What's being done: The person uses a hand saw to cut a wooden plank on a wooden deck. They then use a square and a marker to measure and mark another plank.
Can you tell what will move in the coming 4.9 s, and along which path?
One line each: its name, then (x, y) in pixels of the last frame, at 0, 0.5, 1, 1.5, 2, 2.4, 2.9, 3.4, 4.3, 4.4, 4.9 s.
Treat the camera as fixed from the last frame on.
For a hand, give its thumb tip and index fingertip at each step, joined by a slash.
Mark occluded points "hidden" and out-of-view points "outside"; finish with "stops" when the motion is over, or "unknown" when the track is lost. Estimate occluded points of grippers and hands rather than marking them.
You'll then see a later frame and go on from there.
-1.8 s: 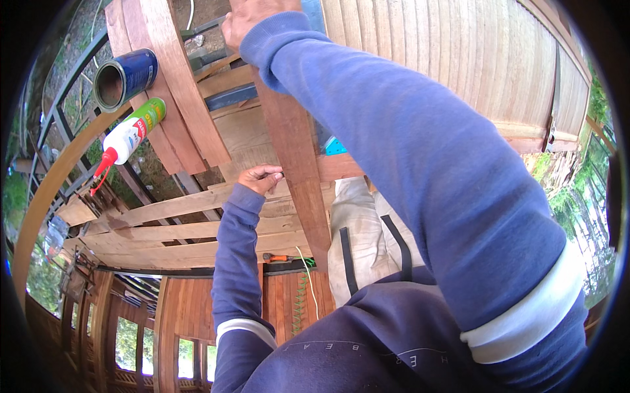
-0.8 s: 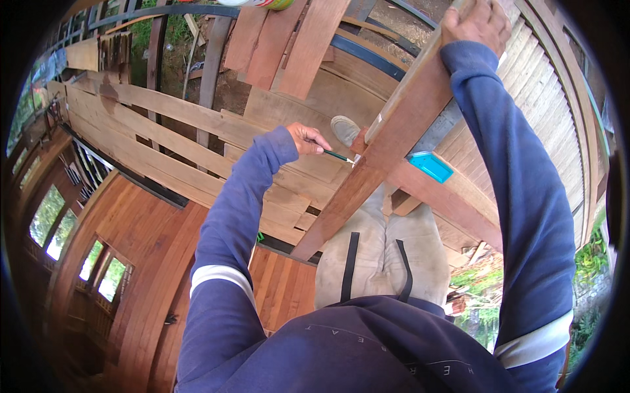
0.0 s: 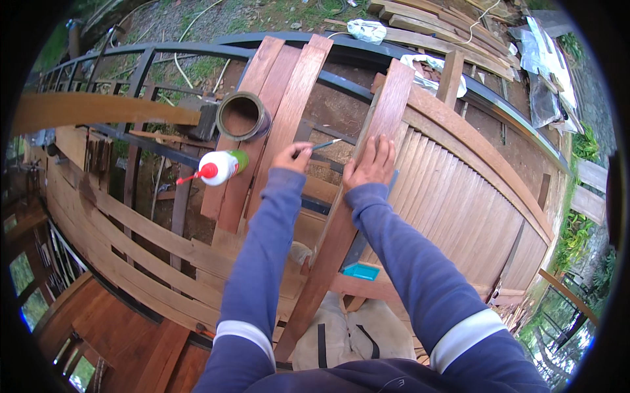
dark green pencil: (323, 144) (351, 77) (371, 76) (366, 80) hidden hidden hidden hidden (365, 76) (365, 72) (327, 105)
long reddish wooden plank: (349, 201) (358, 180) (359, 177) (361, 172) (362, 166) (363, 162) (360, 161) (361, 166) (366, 167) (366, 167) (362, 171)
left hand: (310, 150)/(310, 145) (343, 69)/(342, 74) (371, 68)/(367, 73) (373, 79)/(370, 81) (369, 79)/(364, 79) (366, 77)/(362, 76) (359, 77)/(358, 77) (355, 77)/(351, 76) (350, 69)/(350, 70) (349, 67)/(348, 68) (308, 109)/(310, 111)
right hand: (355, 162)/(375, 138) (351, 167)/(370, 142) (348, 170)/(369, 143) (346, 170)/(366, 143) (342, 170)/(362, 143) (343, 169)/(364, 143) (338, 169)/(361, 142) (342, 169)/(363, 142) (350, 170)/(369, 143) stops

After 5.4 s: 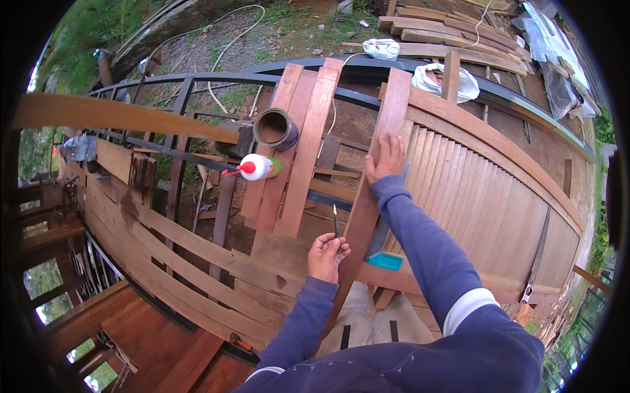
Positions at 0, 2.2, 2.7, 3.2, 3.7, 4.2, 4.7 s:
long reddish wooden plank: (371, 192) (362, 207) (366, 198) (338, 202) (362, 203) (465, 295) (488, 297)
left hand: (336, 240)/(333, 235) (363, 241)/(342, 224) (364, 244)/(342, 225) (329, 232)/(329, 222) (335, 254)/(332, 252) (430, 323)/(417, 311) (480, 293)/(488, 275)

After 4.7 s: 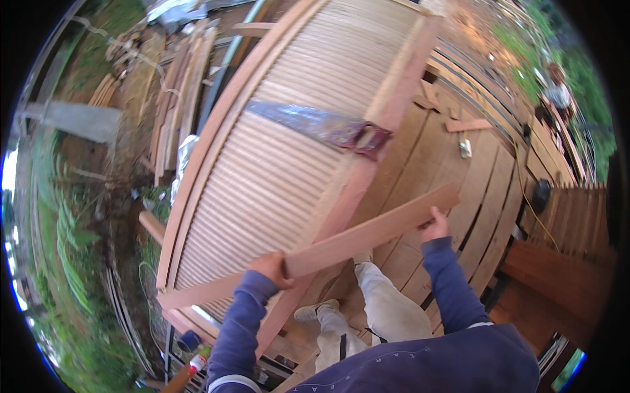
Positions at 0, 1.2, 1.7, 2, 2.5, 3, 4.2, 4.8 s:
long reddish wooden plank: (315, 255) (277, 208) (287, 208) (295, 208) (298, 197) (293, 207) (284, 204) (293, 208)
brown wooden plank offcut: hidden (430, 80) (430, 80) (430, 80) (430, 80) (428, 79) (452, 143) (473, 180)
left hand: (291, 280)/(278, 262) (323, 185)/(318, 189) (309, 200)/(307, 203) (307, 205)/(303, 213) (312, 189)/(306, 194) (312, 194)/(305, 198) (320, 180)/(312, 180) (345, 206)/(326, 180)
right hand: (435, 206)/(429, 203) (354, 207)/(352, 218) (387, 215)/(387, 216) (432, 140)/(434, 142) (430, 110)/(435, 111) (412, 108)/(418, 107) (450, 152)/(451, 151) (466, 165)/(465, 163)

